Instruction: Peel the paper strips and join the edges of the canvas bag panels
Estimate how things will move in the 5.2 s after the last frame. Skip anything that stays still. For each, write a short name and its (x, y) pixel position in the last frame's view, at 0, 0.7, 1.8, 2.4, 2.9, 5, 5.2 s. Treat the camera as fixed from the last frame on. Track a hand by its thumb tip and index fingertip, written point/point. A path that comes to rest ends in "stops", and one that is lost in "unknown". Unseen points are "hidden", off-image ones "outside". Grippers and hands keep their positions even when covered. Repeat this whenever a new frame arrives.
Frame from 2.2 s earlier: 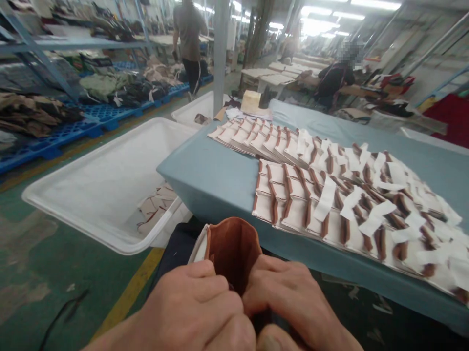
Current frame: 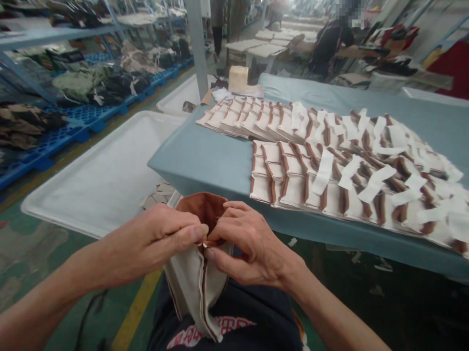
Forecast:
cream canvas bag with brown lining: (199, 265) (203, 282) (202, 278) (202, 278) (220, 273) (209, 273) (206, 273)
left hand: (205, 232)/(185, 257) (201, 247)/(188, 270) (201, 252)/(184, 269) (199, 253)/(190, 265) (215, 226)/(199, 252) unknown
right hand: (207, 247)/(215, 257) (213, 259)/(218, 266) (219, 244)/(223, 265) (215, 257)/(234, 282) (260, 232)/(258, 246) (209, 251)/(217, 259) (209, 248)/(213, 255)

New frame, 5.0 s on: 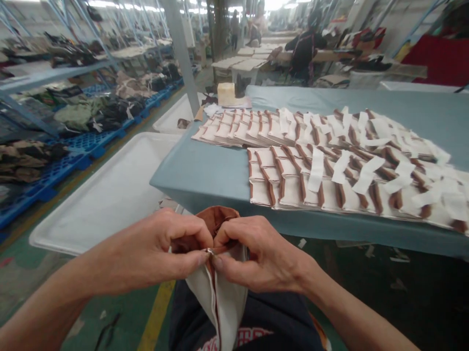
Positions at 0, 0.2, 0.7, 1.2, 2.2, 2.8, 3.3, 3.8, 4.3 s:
cream canvas bag with brown lining: (218, 278) (216, 278) (218, 272) (225, 286) (224, 275) (229, 275) (213, 279) stops
right hand: (217, 258)/(225, 264) (217, 255)/(221, 260) (221, 245)/(222, 253) (218, 253)/(221, 262) (231, 249)/(229, 261) (230, 250)/(242, 264) (226, 260)/(255, 274) (223, 256)/(240, 270) (217, 245)/(235, 256)

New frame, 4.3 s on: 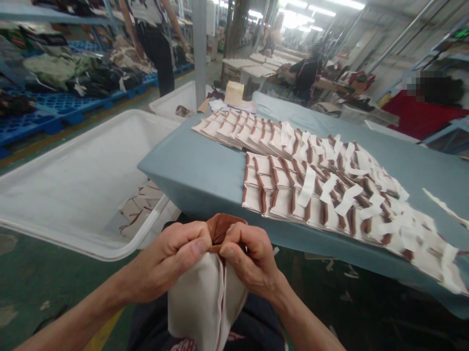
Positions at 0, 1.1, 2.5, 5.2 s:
cream canvas bag with brown lining: (208, 283) (233, 235) (215, 270) hidden
right hand: (221, 248)/(230, 261) (247, 283)/(238, 278) (253, 246)/(232, 263) (309, 165)/(316, 164)

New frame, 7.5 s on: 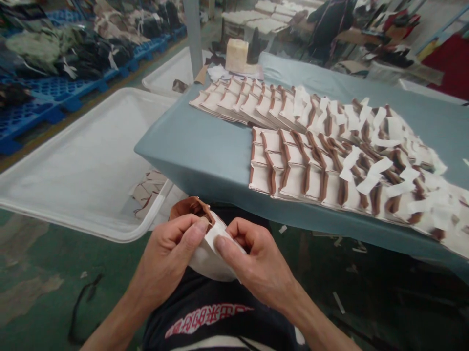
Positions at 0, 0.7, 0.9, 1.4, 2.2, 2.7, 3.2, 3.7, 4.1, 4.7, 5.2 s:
cream canvas bag with brown lining: (204, 244) (212, 244) (212, 244) (210, 247) (211, 244) (216, 254) (217, 251) (220, 259) (221, 260) (221, 258) (226, 260)
white strip: (221, 242) (226, 239) (226, 238) (224, 244) (210, 279) (214, 272) (213, 278) (216, 288) (218, 284) (226, 283) (218, 283)
left hand: (209, 222)/(207, 247) (221, 232)/(216, 239) (220, 234)/(215, 237) (219, 237)/(214, 241) (211, 230)/(211, 238) (214, 240)/(215, 254) (213, 248)/(210, 265) (218, 256)/(219, 271) (221, 250)/(220, 264) (226, 248)/(226, 268) (229, 252)/(213, 264)
right hand: (216, 241)/(230, 252) (214, 237)/(229, 249) (215, 237)/(230, 249) (213, 245)/(230, 253) (220, 294)/(237, 318) (228, 235)/(215, 233) (222, 248)/(217, 253) (217, 257)/(230, 265) (233, 247)/(233, 259) (244, 238)/(244, 264) (243, 239)/(240, 251)

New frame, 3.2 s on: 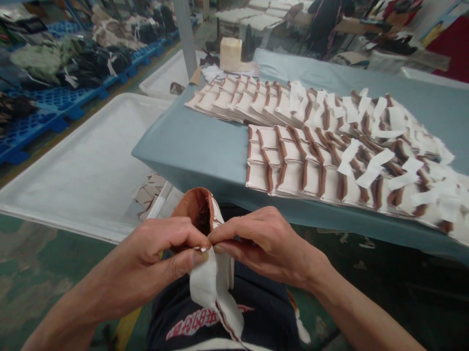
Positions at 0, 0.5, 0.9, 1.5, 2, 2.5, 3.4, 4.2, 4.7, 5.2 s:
cream canvas bag with brown lining: (209, 252) (211, 259) (212, 261) (212, 258) (218, 260) (216, 259) (193, 259) (201, 262) (202, 264) (201, 260)
white strip: (204, 278) (206, 289) (209, 284) (216, 283) (209, 283) (206, 275) (203, 288) (202, 280) (207, 281) (208, 276)
left hand: (205, 249)/(202, 266) (210, 256)/(211, 271) (213, 251)/(212, 264) (217, 248)/(218, 268) (221, 252)/(206, 264) (218, 240)/(209, 253) (179, 230)/(182, 254) (183, 243)/(188, 256) (176, 243)/(171, 258) (188, 244)/(188, 253)
right hand: (212, 248)/(209, 253) (204, 257)/(220, 265) (223, 247)/(225, 259) (234, 238)/(236, 263) (234, 239)/(231, 251) (228, 232)/(225, 241) (202, 254)/(206, 262) (201, 247)/(203, 256) (198, 256)/(207, 256) (203, 247)/(208, 252)

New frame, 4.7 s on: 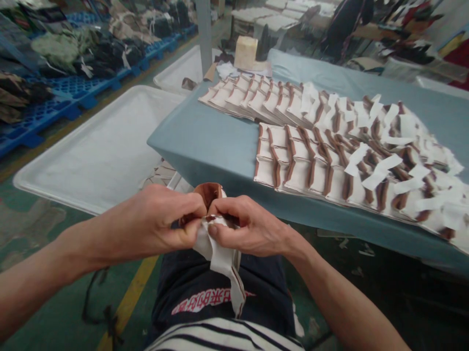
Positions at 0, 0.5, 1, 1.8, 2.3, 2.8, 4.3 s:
white strip: (221, 253) (221, 250) (222, 253) (228, 255) (225, 259) (232, 272) (219, 313)
left hand: (194, 219)/(189, 232) (205, 221)/(203, 230) (200, 224)/(214, 224) (207, 225)/(220, 221) (211, 228)/(197, 241) (236, 241)/(208, 253) (226, 274)/(196, 292)
right hand: (213, 231)/(222, 232) (218, 225)/(221, 230) (226, 228)/(227, 234) (236, 232)/(233, 238) (230, 236)/(231, 242) (237, 244)/(242, 256) (224, 267)/(230, 286)

